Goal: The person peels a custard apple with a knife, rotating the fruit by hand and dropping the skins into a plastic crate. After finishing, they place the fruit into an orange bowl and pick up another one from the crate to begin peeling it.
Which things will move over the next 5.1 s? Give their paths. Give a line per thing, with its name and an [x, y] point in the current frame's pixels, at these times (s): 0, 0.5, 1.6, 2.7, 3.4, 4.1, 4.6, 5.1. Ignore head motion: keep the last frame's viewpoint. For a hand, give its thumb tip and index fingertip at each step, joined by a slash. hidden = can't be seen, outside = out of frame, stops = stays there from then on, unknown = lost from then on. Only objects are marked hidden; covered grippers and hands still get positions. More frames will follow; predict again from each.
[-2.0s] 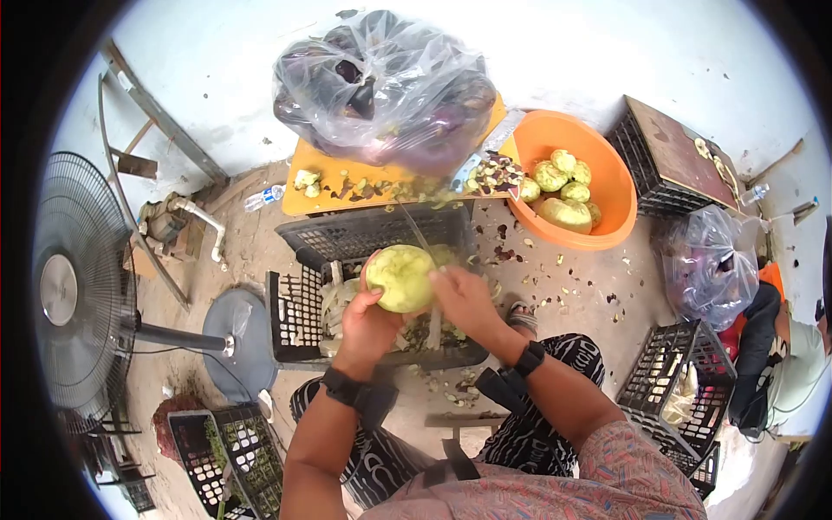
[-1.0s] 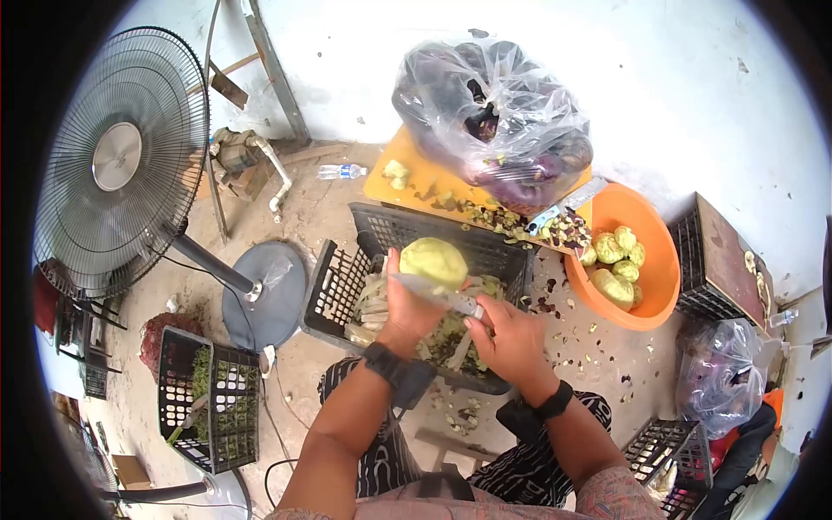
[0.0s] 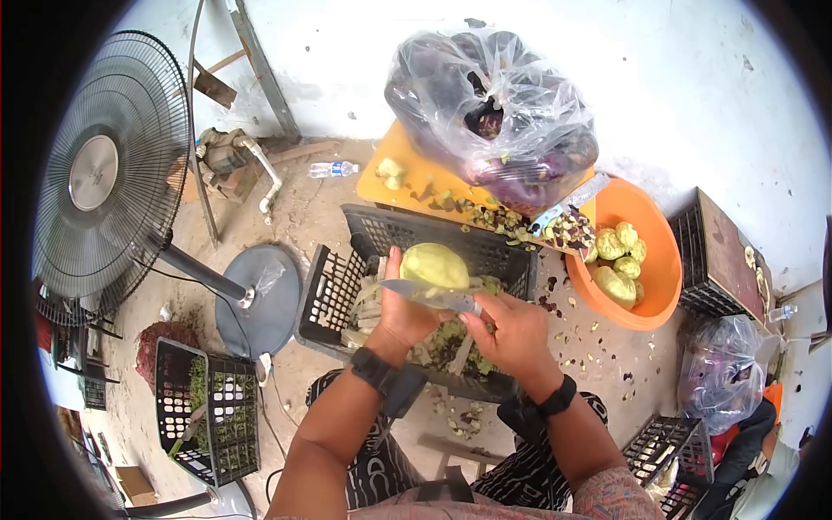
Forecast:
peeled round green fruit: [434, 268] [430, 274] [430, 272] [436, 275] [449, 276] [450, 275] [444, 272] [435, 271]
pointed steel paring knife: [434, 296] [438, 292] [594, 232] [561, 216] [569, 245] [561, 253] [548, 247] [545, 250]
left hand: [388, 246]/[447, 250] [383, 248]/[439, 254] [391, 246]/[441, 252] [398, 247]/[447, 254] [410, 247]/[457, 257] [414, 245]/[459, 256] [408, 244]/[453, 254] [396, 244]/[444, 253]
right hand: [466, 317]/[476, 301] [470, 313]/[478, 297] [596, 255]/[597, 255] [558, 231]/[561, 231] [573, 271]/[575, 259] [566, 273]/[566, 264] [561, 268]/[556, 252] [557, 275]/[555, 256]

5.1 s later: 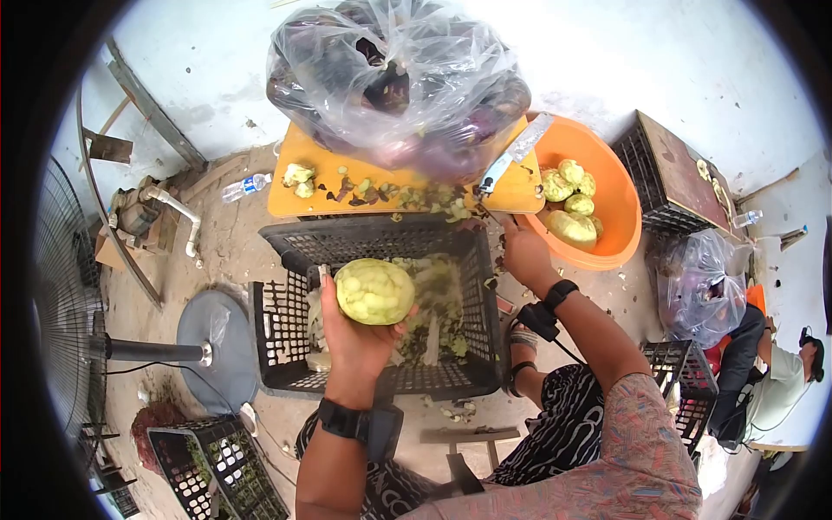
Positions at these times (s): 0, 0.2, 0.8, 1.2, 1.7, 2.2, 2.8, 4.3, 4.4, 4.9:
peeled round green fruit: [374, 291] [365, 294] [362, 291] [348, 297] [353, 293] [417, 297] [435, 307] [390, 299] [376, 291] [368, 290]
pointed steel paring knife: [491, 217] [468, 232] [465, 217] [402, 220] [423, 234] [454, 256] [460, 245] [405, 277] [426, 261] [440, 303]
left hand: [321, 275]/[378, 265] [310, 281]/[366, 268] [309, 278]/[361, 265] [295, 285]/[349, 269] [307, 281]/[357, 268] [378, 272]/[424, 274] [405, 284]/[439, 281] [339, 278]/[392, 269] [326, 277]/[378, 264] [317, 277]/[367, 261]
right hand: [511, 242]/[504, 221] [497, 254]/[487, 236] [493, 243]/[475, 225] [429, 235]/[411, 217] [409, 273]/[399, 259] [460, 293]/[462, 268] [480, 285]/[478, 262] [457, 316]/[446, 293] [466, 307]/[459, 281] [469, 314]/[460, 299]

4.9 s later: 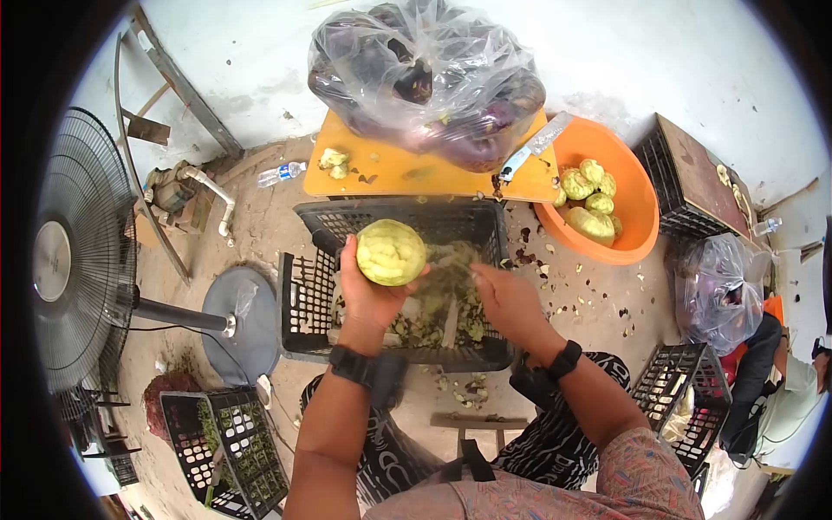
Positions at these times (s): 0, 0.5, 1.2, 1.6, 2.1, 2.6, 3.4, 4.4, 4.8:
peeled round green fruit: [390, 252] [415, 253] [424, 262] [421, 260] [431, 267] [421, 262] [400, 260] [410, 251] [409, 258]
pointed steel paring knife: [455, 270] [409, 270] [406, 270] [411, 281] [405, 274] [409, 273] [466, 284] [411, 282] [411, 275]
left hand: [345, 236]/[391, 228] [371, 237]/[420, 232] [383, 243]/[430, 241] [379, 237]/[426, 235] [392, 243]/[437, 242] [376, 243]/[420, 235] [353, 242]/[405, 228] [366, 241]/[416, 224] [366, 244]/[415, 229]
right hand: [481, 282]/[474, 268] [463, 296]/[450, 277] [460, 296]/[446, 279] [468, 304]/[453, 288] [460, 301]/[447, 283] [464, 301]/[450, 282] [479, 294]/[478, 277] [472, 310]/[453, 290] [471, 306]/[453, 285]

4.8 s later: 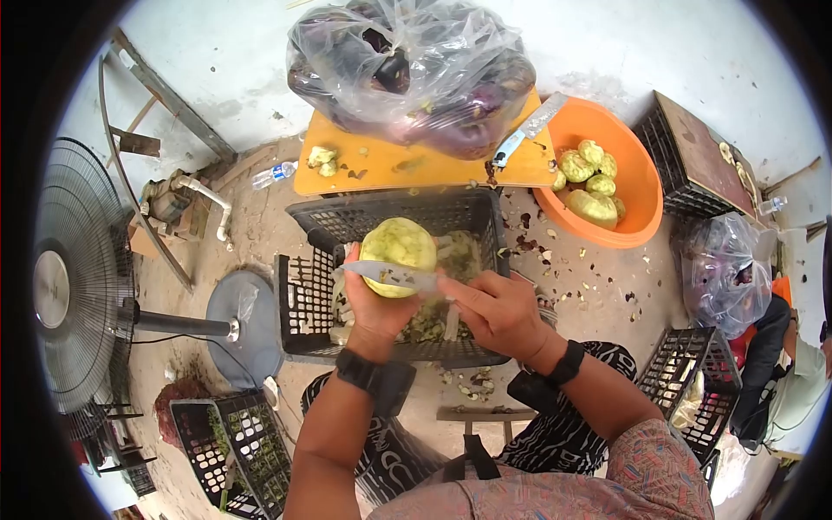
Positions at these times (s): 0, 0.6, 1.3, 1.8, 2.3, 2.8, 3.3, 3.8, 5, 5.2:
peeled round green fruit: [398, 255] [407, 259] [402, 261] [397, 260] [392, 261] [402, 263] [407, 262] [405, 263] [414, 269] [414, 268]
pointed steel paring knife: [397, 274] [389, 268] [393, 264] [396, 262] [396, 265] [400, 257] [393, 288] [396, 283] [398, 275] [397, 272]
left hand: [352, 244]/[402, 225] [356, 247]/[408, 231] [349, 250]/[400, 230] [344, 251]/[394, 227] [342, 253]/[396, 230] [353, 247]/[402, 232] [358, 244]/[405, 234] [359, 243]/[405, 232] [368, 249]/[407, 239] [370, 248]/[408, 240]

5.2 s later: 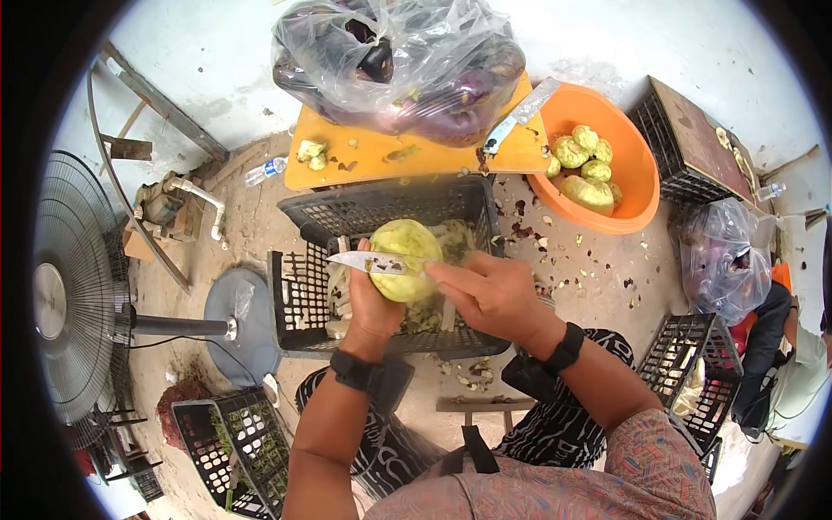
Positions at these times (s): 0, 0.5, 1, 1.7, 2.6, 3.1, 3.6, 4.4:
peeled round green fruit: [404, 259] [395, 256] [416, 268] [404, 263] [402, 252] [422, 248] [395, 243] [389, 241]
pointed steel paring knife: [385, 264] [396, 257] [386, 257] [390, 258] [446, 222] [454, 219] [390, 246] [392, 262]
left hand: [359, 241]/[397, 230] [351, 242]/[381, 225] [368, 248]/[401, 235] [353, 242]/[399, 228] [353, 244]/[395, 223] [419, 267]/[407, 221] [378, 255]/[395, 219] [374, 264]/[369, 219]
right hand: [445, 289]/[430, 269] [459, 282]/[443, 265] [446, 285]/[437, 267] [455, 281]/[440, 263] [467, 253]/[466, 231] [465, 254]/[461, 237] [456, 280]/[436, 259] [456, 289]/[438, 268]

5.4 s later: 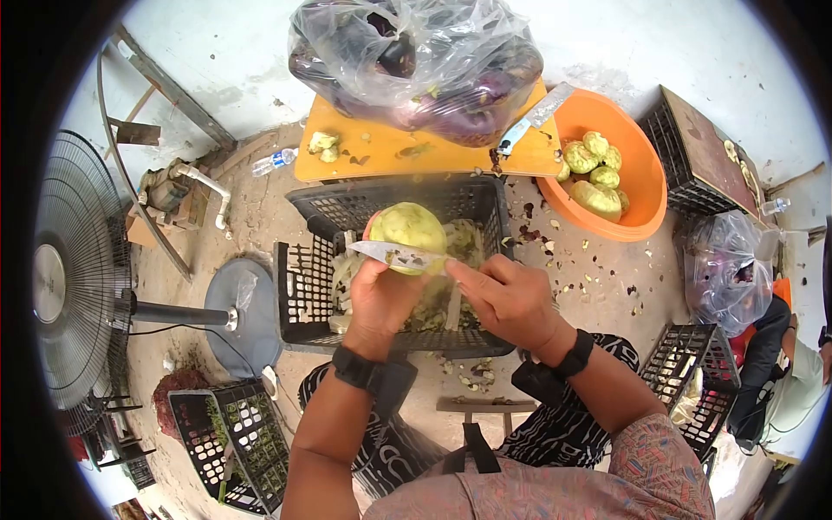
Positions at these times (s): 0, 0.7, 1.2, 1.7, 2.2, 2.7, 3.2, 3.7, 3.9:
peeled round green fruit: [408, 238] [417, 240] [420, 245] [415, 240] [424, 248] [411, 244] [418, 247] [420, 249] [423, 251]
left hand: [380, 256]/[400, 214] [399, 260]/[396, 208] [399, 261]/[401, 211] [396, 262]/[396, 206] [406, 261]/[403, 213] [388, 259]/[392, 208] [400, 264]/[401, 211] [405, 267]/[399, 212] [410, 267]/[404, 213]

